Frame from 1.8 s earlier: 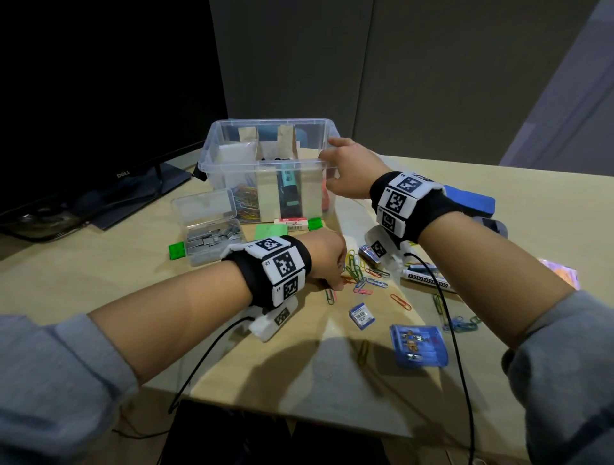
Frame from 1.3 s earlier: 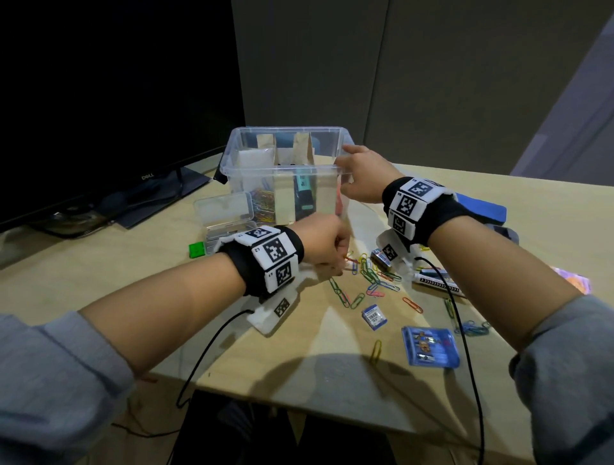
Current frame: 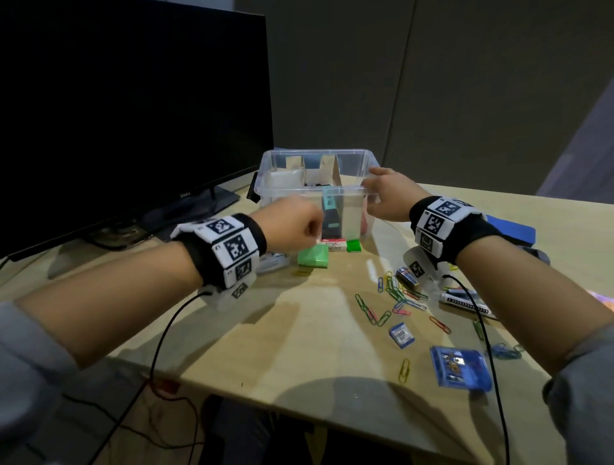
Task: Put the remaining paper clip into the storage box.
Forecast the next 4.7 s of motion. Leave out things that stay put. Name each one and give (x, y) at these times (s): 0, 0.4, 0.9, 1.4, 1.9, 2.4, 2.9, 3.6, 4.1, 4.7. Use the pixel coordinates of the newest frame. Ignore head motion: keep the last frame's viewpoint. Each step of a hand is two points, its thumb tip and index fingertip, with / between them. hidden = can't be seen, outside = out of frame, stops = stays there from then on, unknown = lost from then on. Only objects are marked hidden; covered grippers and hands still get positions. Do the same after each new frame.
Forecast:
bunch of green and yellow paper clips: (393, 289) (393, 289) (393, 289) (388, 299) (390, 300) (396, 303) (386, 301) (305, 172) hidden hidden
left hand: (315, 234)/(316, 236) (310, 279)/(306, 284) (379, 325)/(387, 277) (375, 302)/(385, 291) (392, 312)/(400, 287) (383, 306)/(392, 303) (379, 302)/(386, 301) (299, 170)/(302, 165) (348, 238)/(339, 230) (355, 305)/(360, 289)

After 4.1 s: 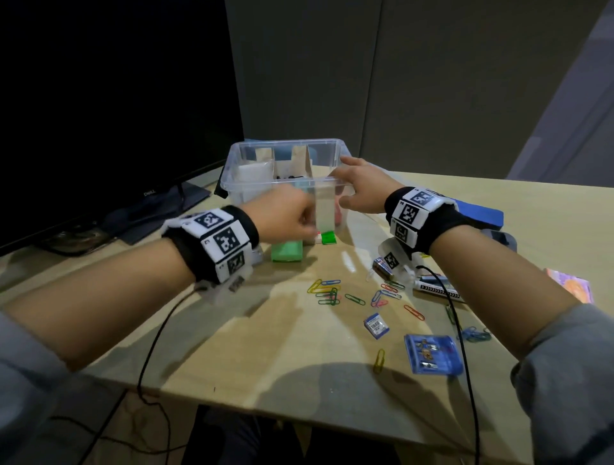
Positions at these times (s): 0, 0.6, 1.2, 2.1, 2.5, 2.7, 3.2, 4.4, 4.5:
bunch of yellow, blue and green paper clips: (324, 290) (335, 291) (337, 285) hidden hidden hidden hidden hidden hidden
bunch of blue and red paper clips: (387, 292) (387, 292) (387, 292) (387, 292) (387, 292) (387, 292) (387, 292) (345, 301) (347, 302)
left hand: (320, 231)/(310, 223) (330, 298)/(335, 281) (333, 284)/(338, 281) (268, 173)/(267, 159) (320, 243)/(316, 236) (330, 290)/(323, 265) (355, 292)/(355, 281) (340, 300)/(350, 286) (342, 309)/(339, 280)

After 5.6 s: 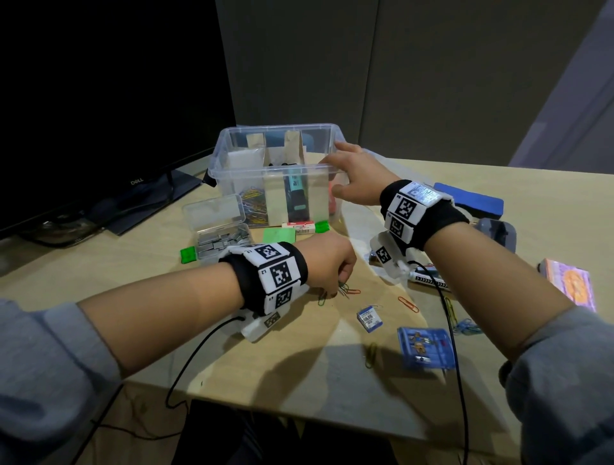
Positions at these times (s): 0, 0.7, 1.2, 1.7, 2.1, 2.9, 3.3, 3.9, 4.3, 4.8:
bunch of blue and red paper clips: (342, 289) (292, 164) hidden hidden hidden hidden hidden hidden hidden hidden
small bunch of pink, green and red paper clips: hidden (331, 288) (331, 288) (331, 288) (331, 288) (326, 287) (323, 286) (310, 287) (306, 286) (298, 285)
left hand: (333, 286)/(342, 281) (286, 163)/(289, 158) (251, 158)/(259, 158) (264, 147)/(261, 141) (265, 147)/(265, 126) (261, 144)/(260, 138) stops
right hand: (332, 186)/(319, 168) (330, 187)/(321, 171) (329, 186)/(320, 171) (329, 187)/(317, 169) (330, 191)/(323, 163) (320, 301)/(335, 290) (332, 284)/(329, 270) (315, 285)/(314, 273) (307, 317)/(297, 275) (307, 279)/(303, 279)

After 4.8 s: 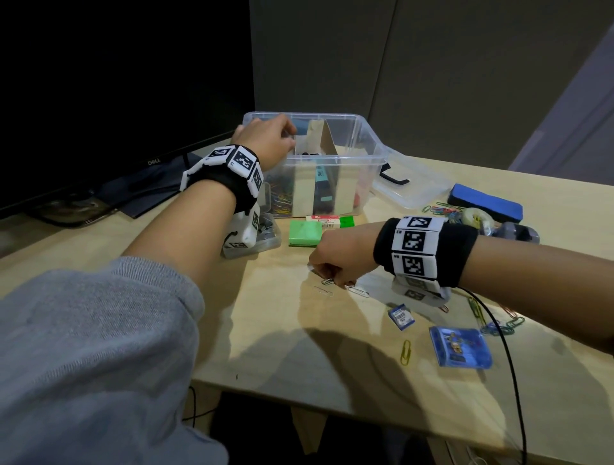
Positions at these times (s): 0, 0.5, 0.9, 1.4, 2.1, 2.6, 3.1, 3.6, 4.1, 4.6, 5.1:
small black and gold battery: (409, 255) (409, 255) (409, 255) (409, 255) (409, 255) (417, 255) (425, 256) (417, 261) (409, 263) (409, 270) (388, 224)
roll of clear tape: (477, 221) (477, 221) (477, 221) (477, 221) (477, 221) (477, 221) (477, 221) (477, 221) (479, 228) (481, 237) (499, 210)
small bunch of pink, green and red paper clips: (326, 279) (307, 199) (291, 129) hidden hidden hidden hidden hidden hidden hidden hidden
left hand: (293, 132)/(293, 124) (284, 131)/(285, 111) (257, 141)/(273, 112) (255, 141)/(270, 112) (372, 174)/(389, 156) (453, 262)/(441, 236) (429, 267)/(428, 240) (420, 275)/(418, 243) (406, 276)/(414, 246) (397, 276)/(399, 263) (385, 230)/(376, 220)
right hand: (335, 274)/(331, 274) (335, 245)/(336, 245) (293, 137)/(295, 137) (276, 144)/(279, 147) (473, 202)/(461, 205) (475, 217)/(460, 209) (464, 223)/(452, 220) (458, 221)/(442, 217) (462, 235)/(414, 237) (470, 256)/(461, 226) (448, 214)/(456, 215)

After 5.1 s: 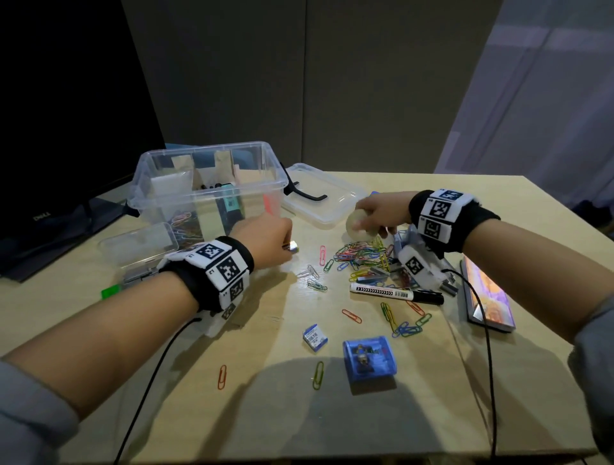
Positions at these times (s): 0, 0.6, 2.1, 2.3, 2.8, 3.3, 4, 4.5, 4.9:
small black and gold battery: (291, 246) hidden hidden hidden hidden hidden hidden hidden (281, 263)
roll of clear tape: (359, 225) (330, 234) stops
strip of silver staples: hidden hidden hidden hidden hidden hidden (359, 285) (345, 262) (304, 252)
short strip of silver staples: hidden hidden hidden hidden hidden hidden (375, 237) (364, 229) (341, 258)
left hand: (294, 252)/(286, 242) (307, 262)/(312, 241) (356, 278)/(360, 275) (342, 284)/(348, 284) (331, 286)/(332, 277) (379, 291)/(368, 273) (347, 285)/(354, 279) (333, 268)/(334, 256) (291, 250)/(295, 247)
right hand: (355, 225)/(363, 225) (376, 216)/(378, 223) (373, 271)/(374, 263) (366, 279)/(369, 272) (373, 251)/(379, 251) (404, 221)/(398, 227) (381, 229)/(381, 240) (359, 228)/(370, 230) (343, 253)/(342, 254)

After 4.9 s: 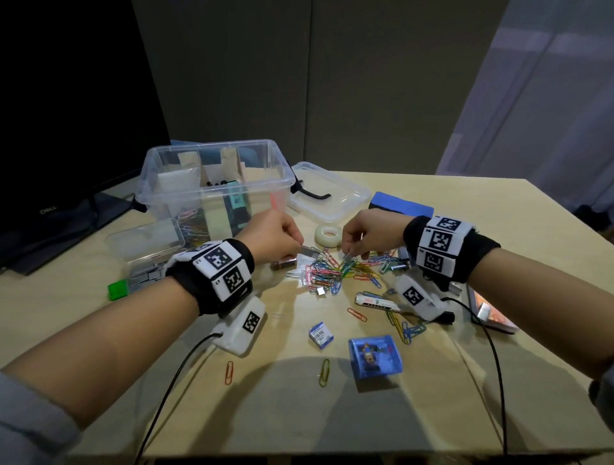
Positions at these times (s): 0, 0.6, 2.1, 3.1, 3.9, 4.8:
strip of silver staples: (310, 250) (266, 268) hidden hidden (168, 221) hidden
short strip of silver staples: (346, 257) hidden hidden (205, 222) (181, 223) (152, 269)
left hand: (297, 248)/(301, 245) (253, 261)/(259, 259) (228, 237)/(229, 240) (185, 236)/(182, 236) (174, 222)/(161, 216) (122, 279)/(119, 270)
right hand: (348, 252)/(347, 253) (326, 284)/(320, 268) (231, 235)/(236, 239) (208, 229)/(207, 220) (176, 231)/(181, 221) (162, 270)/(157, 264)

